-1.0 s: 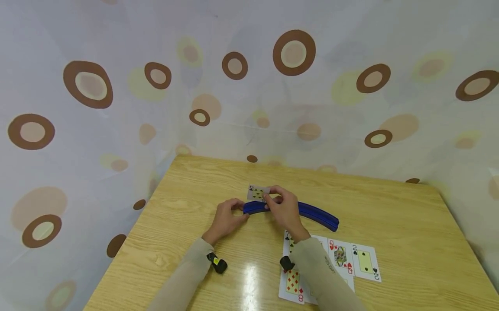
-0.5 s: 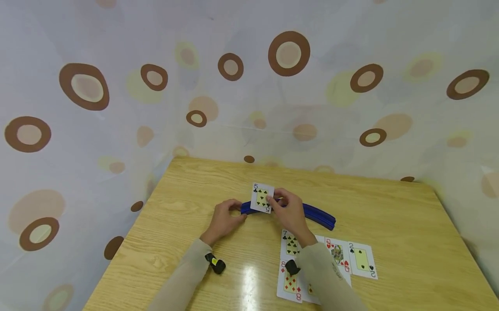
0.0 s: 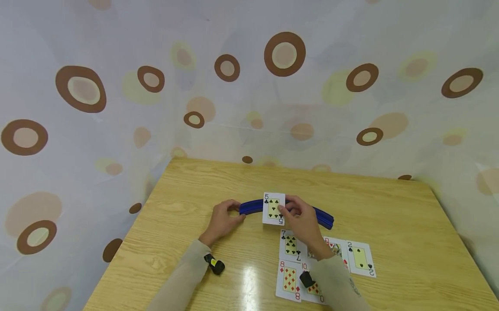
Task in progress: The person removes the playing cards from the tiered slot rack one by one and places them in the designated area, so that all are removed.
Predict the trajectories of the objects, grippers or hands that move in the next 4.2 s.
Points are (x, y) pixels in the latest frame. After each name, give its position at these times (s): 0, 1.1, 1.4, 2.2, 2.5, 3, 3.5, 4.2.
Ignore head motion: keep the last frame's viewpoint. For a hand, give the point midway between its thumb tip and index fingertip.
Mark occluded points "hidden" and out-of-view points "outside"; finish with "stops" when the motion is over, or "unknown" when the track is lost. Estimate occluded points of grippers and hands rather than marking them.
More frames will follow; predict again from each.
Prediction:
five of clubs playing card: (274, 209) (314, 240) (324, 248) (347, 268) (355, 277) (364, 286) (368, 292) (366, 292)
right hand: (284, 201) (324, 227) (335, 234) (356, 252) (364, 259) (374, 268) stops

